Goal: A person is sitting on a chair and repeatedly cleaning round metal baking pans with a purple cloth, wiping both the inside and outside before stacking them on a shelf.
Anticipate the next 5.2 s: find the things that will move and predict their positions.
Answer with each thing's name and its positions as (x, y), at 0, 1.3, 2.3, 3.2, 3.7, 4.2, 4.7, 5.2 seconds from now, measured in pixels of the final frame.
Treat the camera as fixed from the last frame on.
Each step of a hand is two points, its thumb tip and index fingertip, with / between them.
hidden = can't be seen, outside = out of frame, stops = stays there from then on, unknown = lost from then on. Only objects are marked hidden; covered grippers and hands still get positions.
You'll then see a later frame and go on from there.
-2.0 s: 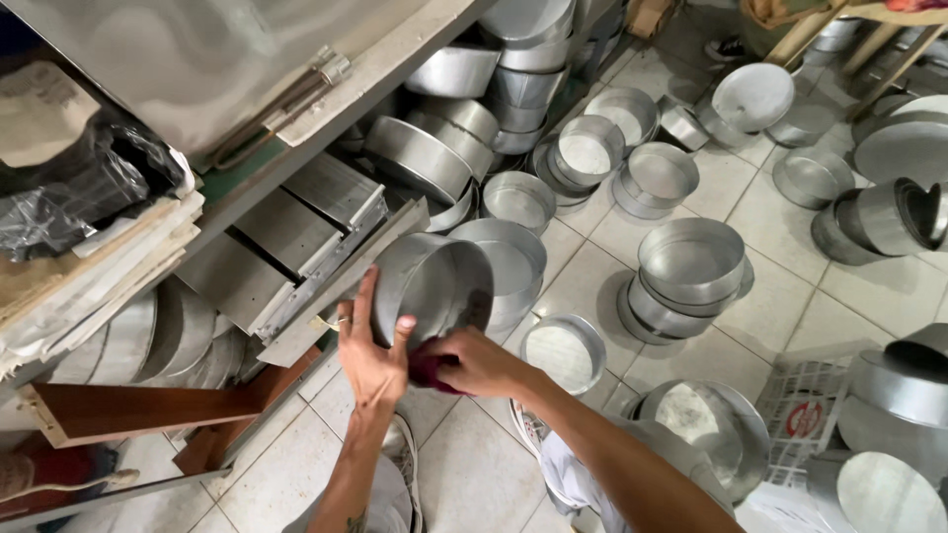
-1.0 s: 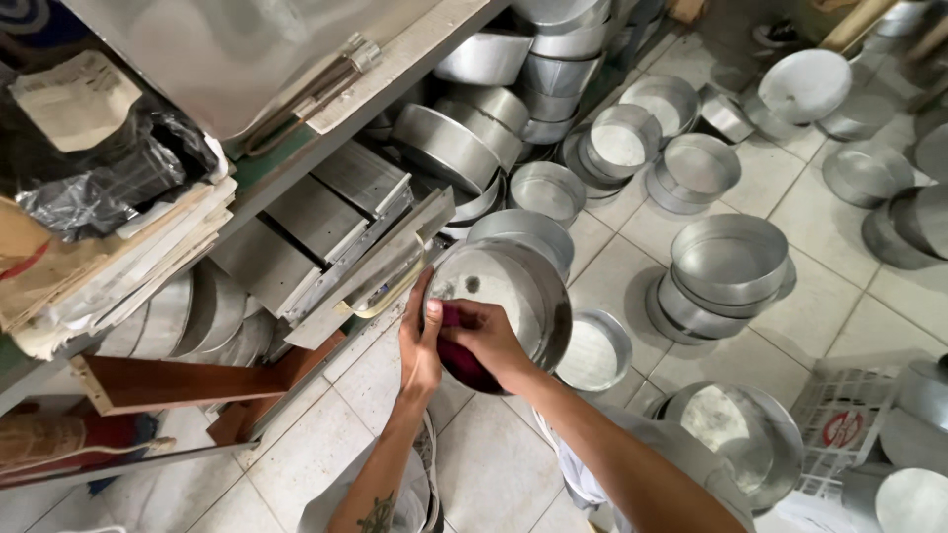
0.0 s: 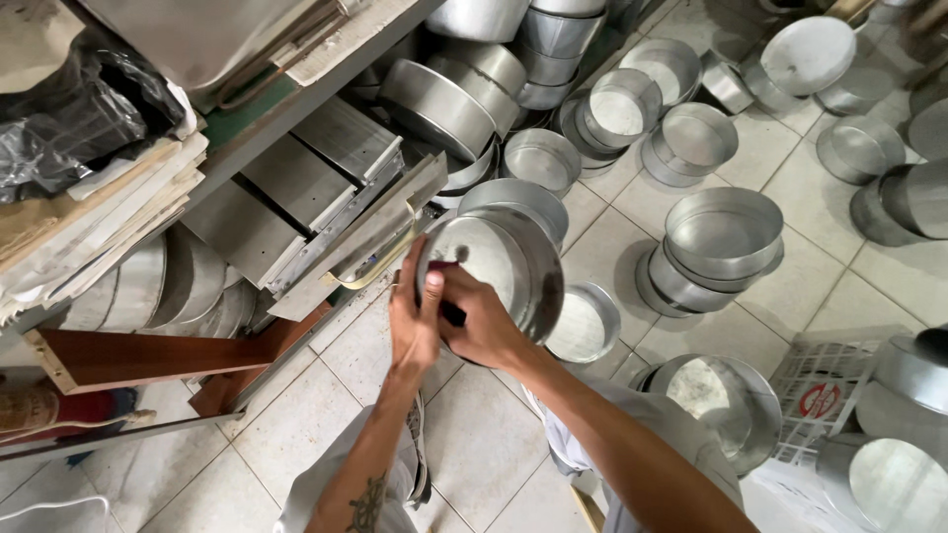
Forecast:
round metal baking pan: (489, 281) (464, 295) (463, 282) (477, 301) (457, 273) (437, 280) (452, 279) (443, 280)
purple cloth: (449, 293) (487, 280) (437, 275) (489, 255) (442, 336) (454, 354) (441, 358) (443, 357)
left hand: (439, 273)/(428, 238) (449, 287)/(417, 239) (424, 273)/(398, 229) (445, 282)/(426, 239) (444, 288)/(402, 236) (405, 264)/(378, 235) (425, 277)/(403, 239) (400, 268)/(382, 234)
right hand: (422, 317)/(417, 303) (488, 305)/(474, 286) (433, 318)/(408, 285) (478, 279)/(462, 250) (445, 326)/(433, 336) (460, 364)/(442, 350) (429, 375)/(441, 369) (443, 359)/(432, 358)

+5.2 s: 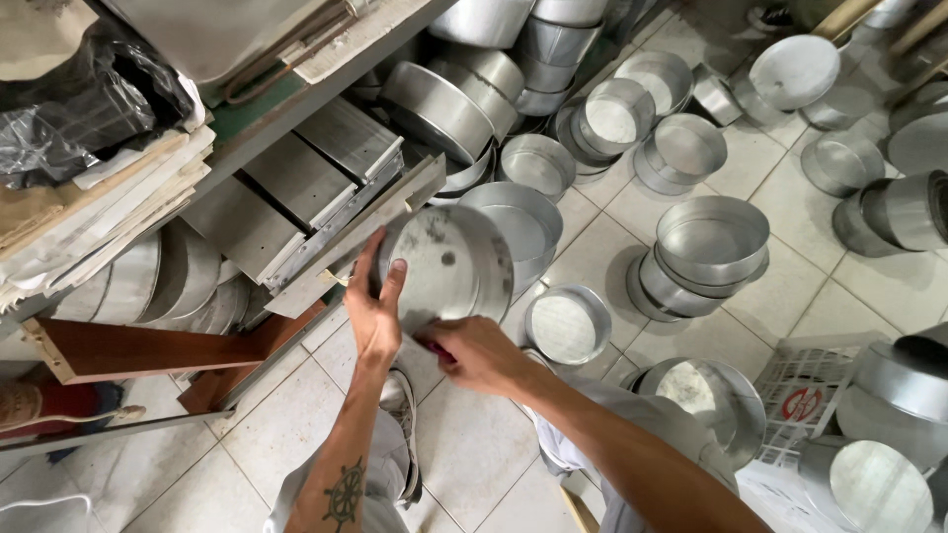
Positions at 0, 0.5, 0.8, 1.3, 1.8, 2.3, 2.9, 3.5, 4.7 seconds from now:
round metal baking pan: (444, 275) (438, 284) (448, 269) (449, 240) (444, 286) (440, 258) (430, 279) (435, 305) (471, 282)
purple cloth: (441, 351) (459, 315) (439, 361) (444, 318) (450, 349) (451, 325) (440, 343) (476, 324) (524, 260)
left hand: (403, 261)/(385, 227) (400, 274)/(384, 225) (408, 280)/(389, 228) (429, 270)/(366, 221) (405, 275)/(388, 227) (400, 257)/(365, 215) (394, 272)/(377, 228) (403, 269)/(389, 233) (445, 292)/(451, 287)
right hand: (442, 353)/(431, 352) (457, 337)/(450, 351) (437, 356)/(401, 344) (453, 333)/(451, 326) (475, 374)/(442, 359) (468, 345)/(459, 341) (449, 370)/(429, 348) (467, 347)/(487, 341) (529, 227)/(515, 231)

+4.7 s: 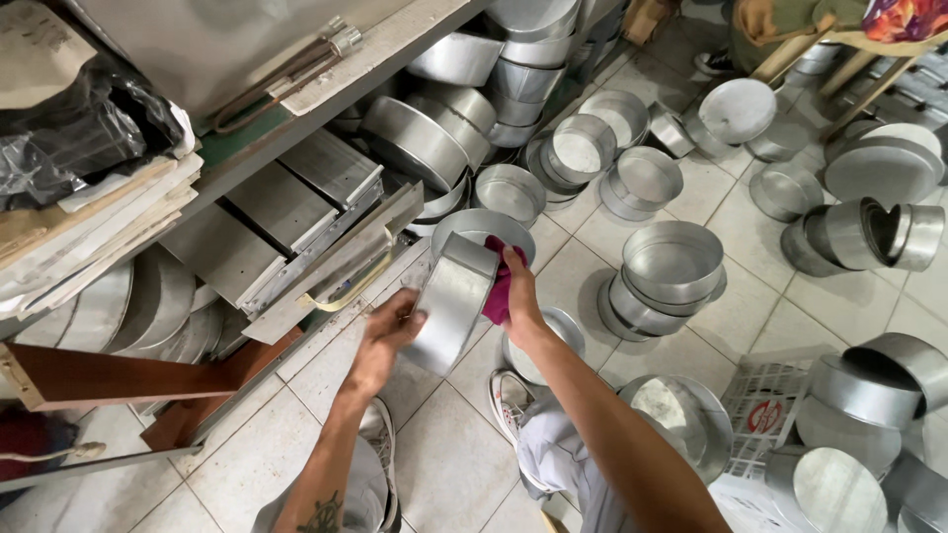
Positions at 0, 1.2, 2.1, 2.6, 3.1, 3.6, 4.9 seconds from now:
round metal baking pan: (449, 303) (466, 316) (449, 333) (443, 331) (456, 324) (450, 324) (447, 336)
purple cloth: (499, 281) (503, 270) (492, 283) (464, 278) (497, 277) (483, 283) (484, 279)
left hand: (424, 314)/(429, 309) (445, 326)/(446, 335) (429, 341)/(447, 314) (422, 299)/(431, 324) (435, 319)/(445, 314) (432, 308)/(433, 323) (428, 332)/(446, 302)
right hand: (503, 250)/(489, 254) (517, 243)/(488, 244) (500, 256)/(486, 277) (468, 273)/(462, 262) (514, 244)/(504, 275) (494, 254)/(470, 268) (487, 256)/(472, 267)

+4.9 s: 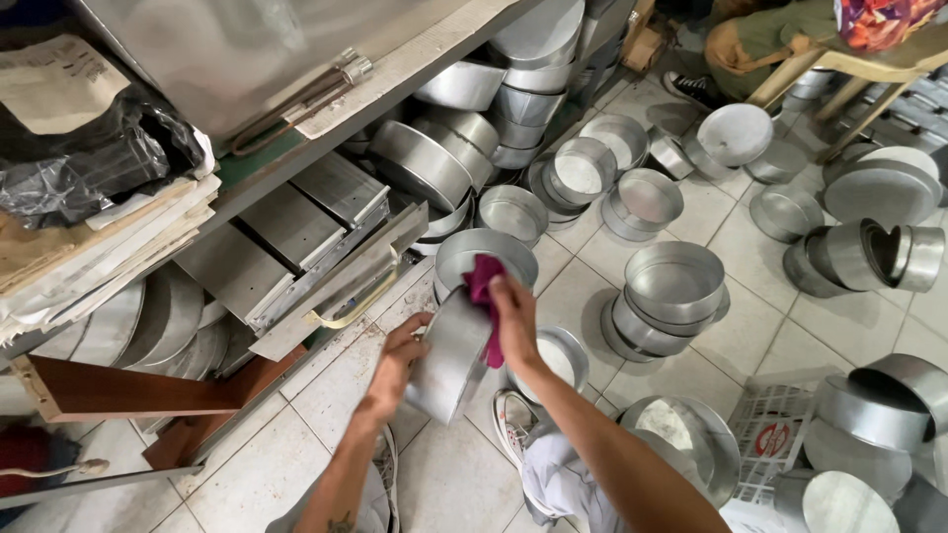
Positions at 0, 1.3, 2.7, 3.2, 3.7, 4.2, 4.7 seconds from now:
round metal baking pan: (449, 355) (463, 335) (440, 367) (435, 371) (442, 360) (456, 336) (436, 354)
purple cloth: (486, 299) (508, 309) (451, 310) (441, 313) (471, 290) (498, 308) (446, 295)
left hand: (431, 351)/(448, 322) (425, 335)/(437, 323) (424, 330)/(438, 334) (423, 326)/(428, 338) (432, 325)/(429, 309) (419, 333)/(434, 335) (414, 329)/(426, 335)
right hand: (489, 276)/(474, 287) (530, 271)/(502, 271) (448, 324)/(439, 311) (443, 338)/(431, 314) (473, 292)/(462, 302) (519, 272)/(491, 281) (468, 294)/(452, 277)

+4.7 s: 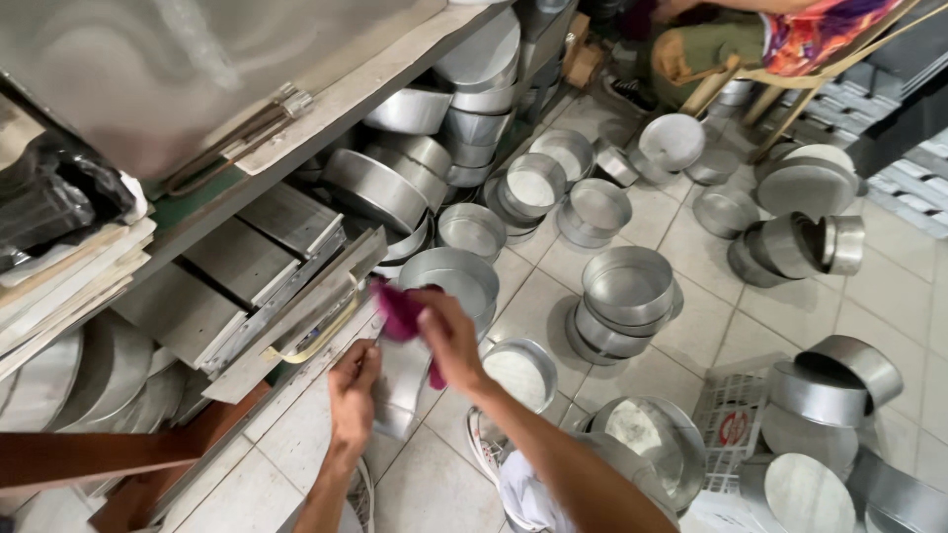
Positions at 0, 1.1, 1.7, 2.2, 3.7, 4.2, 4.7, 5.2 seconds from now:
round metal baking pan: (400, 378) (391, 391) (397, 348) (367, 319) (392, 350) (388, 333) (376, 326) (409, 363)
purple cloth: (403, 318) (386, 338) (457, 328) (410, 389) (395, 343) (388, 344) (390, 356) (450, 320)
left hand: (376, 355)/(388, 359) (373, 386)/(368, 380) (332, 349)/(341, 361) (344, 318)/(341, 309) (363, 352)/(384, 339) (356, 341)/(370, 346) (336, 322)/(364, 340) (372, 352)/(391, 373)
right hand: (424, 316)/(408, 299) (386, 374)/(372, 344) (468, 285)/(447, 296) (416, 329)/(403, 353) (385, 376)/(374, 355) (408, 350)/(397, 332) (412, 346)/(408, 309) (444, 305)/(416, 302)

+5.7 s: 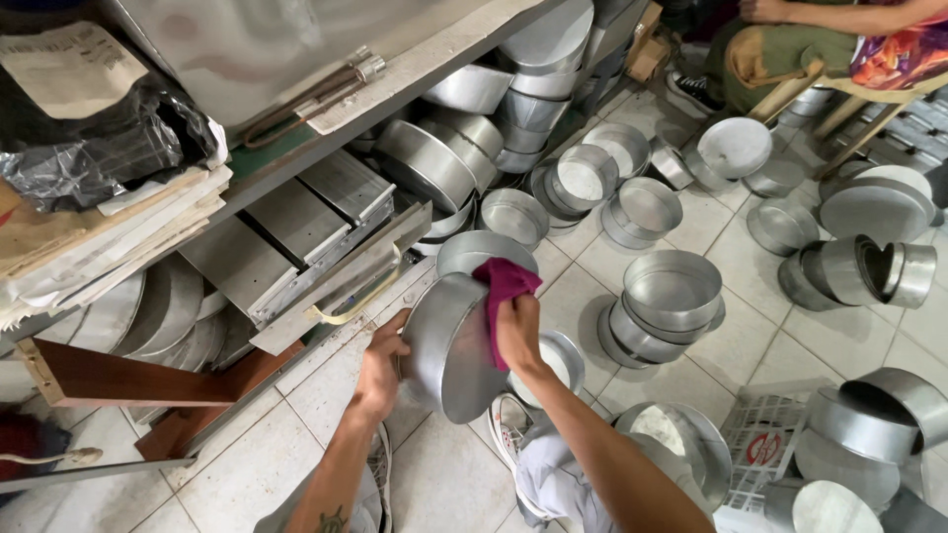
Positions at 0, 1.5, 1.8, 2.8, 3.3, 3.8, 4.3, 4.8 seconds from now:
round metal baking pan: (453, 348) (443, 348) (435, 366) (426, 336) (453, 333) (469, 354) (453, 329) (442, 326)
purple cloth: (505, 293) (445, 303) (451, 314) (477, 326) (430, 305) (463, 301) (437, 356) (484, 284)
left hand: (409, 355)/(419, 312) (431, 346)/(437, 359) (421, 339)/(421, 360) (396, 315)/(385, 278) (416, 305)/(406, 283) (433, 324)/(431, 288) (405, 315)/(404, 278) (402, 310)/(398, 273)
right hand: (495, 286)/(490, 317) (460, 303)/(457, 268) (464, 300)/(452, 313) (500, 290)/(485, 312) (467, 319)/(452, 284) (468, 339)/(465, 331) (414, 352)/(417, 359) (527, 267)/(518, 264)

